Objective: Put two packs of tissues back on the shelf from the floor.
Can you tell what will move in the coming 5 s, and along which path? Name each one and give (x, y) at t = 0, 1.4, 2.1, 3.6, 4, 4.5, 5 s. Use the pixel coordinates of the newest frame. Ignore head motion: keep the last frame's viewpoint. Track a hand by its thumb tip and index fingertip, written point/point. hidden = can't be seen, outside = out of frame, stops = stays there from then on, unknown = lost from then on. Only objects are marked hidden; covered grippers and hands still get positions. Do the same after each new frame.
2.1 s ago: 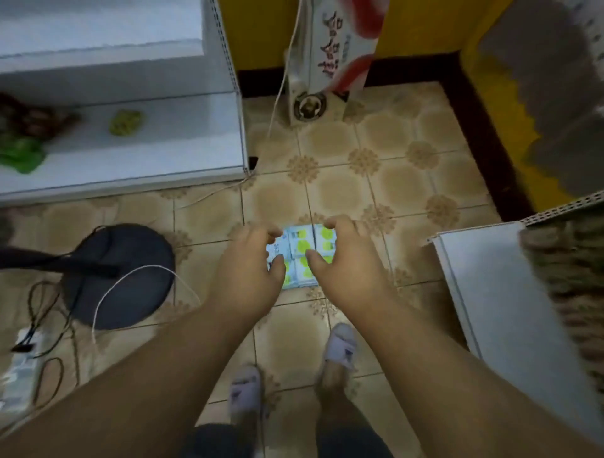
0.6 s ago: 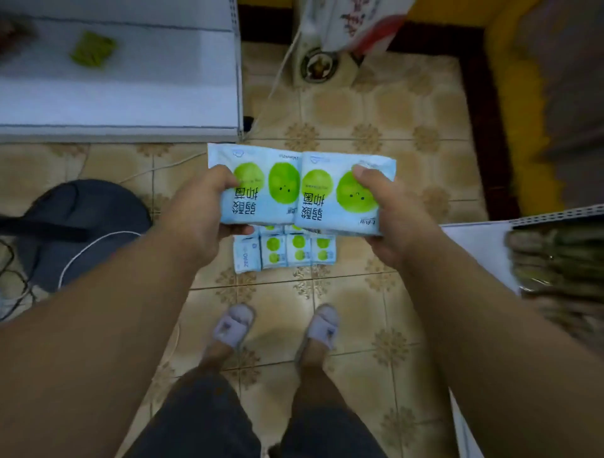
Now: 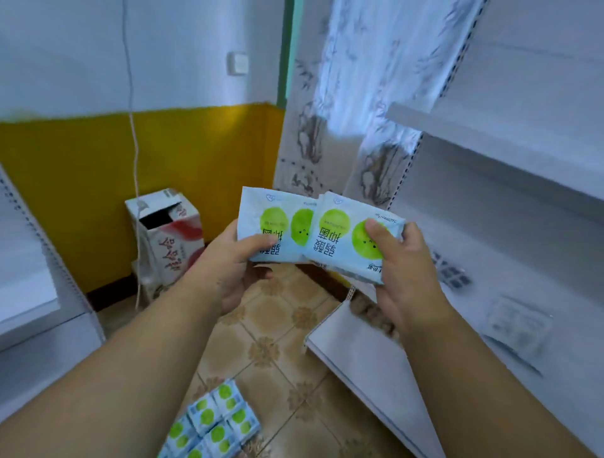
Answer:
light blue tissue pack with green circles: (277, 226) (497, 74) (477, 90) (479, 84) stops
light blue tissue pack with green circles: (354, 238) (519, 93) (530, 101) (532, 89) stops
left hand: (279, 242)/(272, 222) (509, 53)/(507, 53) (479, 92)/(504, 61) (446, 104)/(454, 69) (275, 210)/(272, 177) (163, 382)/(159, 359) (197, 429)/(190, 417)
right hand: (363, 224)/(374, 223) (522, 88)/(554, 60) (530, 90)/(552, 81) (463, 95)/(475, 69) (292, 185)/(296, 159) (179, 359)/(180, 341) (211, 414)/(214, 400)

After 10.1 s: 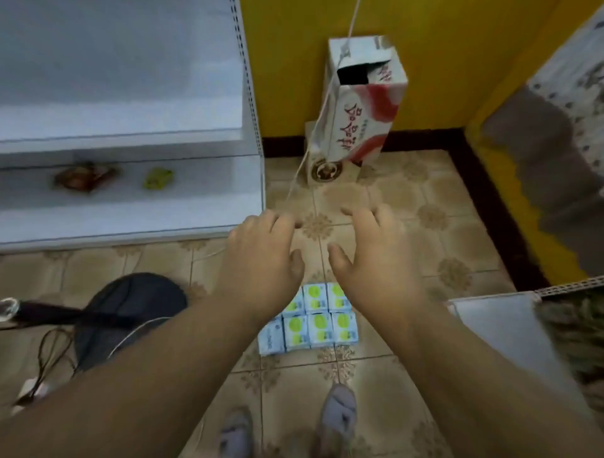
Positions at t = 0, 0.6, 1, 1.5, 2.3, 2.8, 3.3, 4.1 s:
light blue tissue pack with green circles: (279, 381) (279, 381) (265, 309) (259, 308) hidden hidden hidden hidden
left hand: (295, 252)/(299, 226) (267, 325)/(264, 315) (268, 311)/(259, 310) (263, 314)/(251, 307) unknown
right hand: (333, 243)/(341, 209) (286, 323)/(291, 309) (286, 310)/(295, 311) (289, 309)/(301, 301) unknown

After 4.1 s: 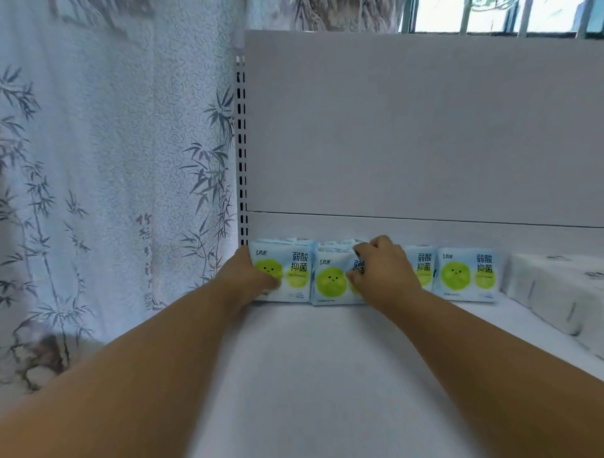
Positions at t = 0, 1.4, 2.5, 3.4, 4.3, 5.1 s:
left hand: (279, 289)/(272, 260) (313, 302)/(294, 256) unknown
right hand: (348, 267)/(356, 250) (350, 285)/(348, 253) unknown

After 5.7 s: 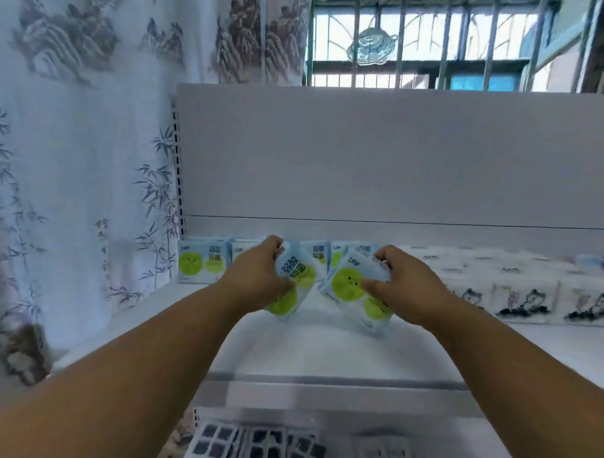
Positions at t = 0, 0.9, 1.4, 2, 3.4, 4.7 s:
light blue tissue pack with green circles: (293, 280) (311, 264) (306, 265) stops
light blue tissue pack with green circles: (360, 290) (357, 265) stops
left hand: (293, 284)/(290, 251) (315, 256)/(319, 238) (316, 266)/(318, 244) unknown
right hand: (361, 281)/(369, 264) (362, 250)/(351, 241) (345, 257)/(342, 239) unknown

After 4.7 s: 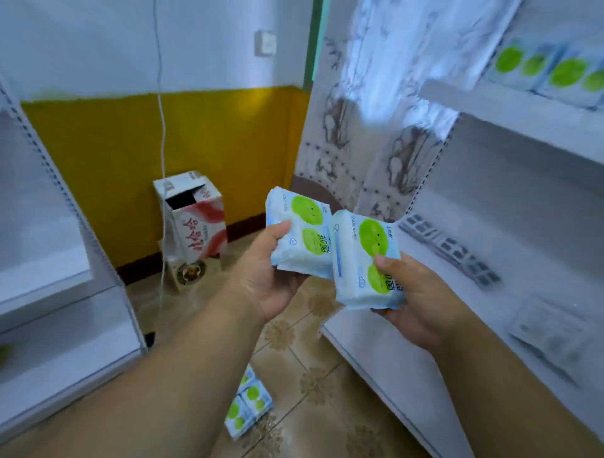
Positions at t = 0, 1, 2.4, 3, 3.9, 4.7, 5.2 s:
light blue tissue pack with green circles: (301, 232) (552, 45) (537, 54) (537, 54) hidden hidden hidden
light blue tissue pack with green circles: (368, 260) outside (598, 67) (598, 67) hidden hidden hidden
light blue tissue pack with green circles: (181, 419) (181, 419) (181, 419) (181, 419) (181, 419) (162, 406) (179, 222)
light blue tissue pack with green circles: (204, 402) (204, 402) (204, 402) (204, 402) (204, 402) (191, 389) (246, 206)
left hand: (292, 227)/(313, 221) (553, 44)/(539, 37) (533, 55)/(543, 21) (352, 142)/(354, 109) (178, 407)/(176, 398) (165, 396)/(161, 403) (176, 222)/(168, 216)
right hand: (366, 265)/(358, 255) outside (572, 50)/(601, 26) (374, 128)/(385, 99) (198, 397)/(201, 385) (187, 386)/(199, 376) (246, 215)/(249, 208)

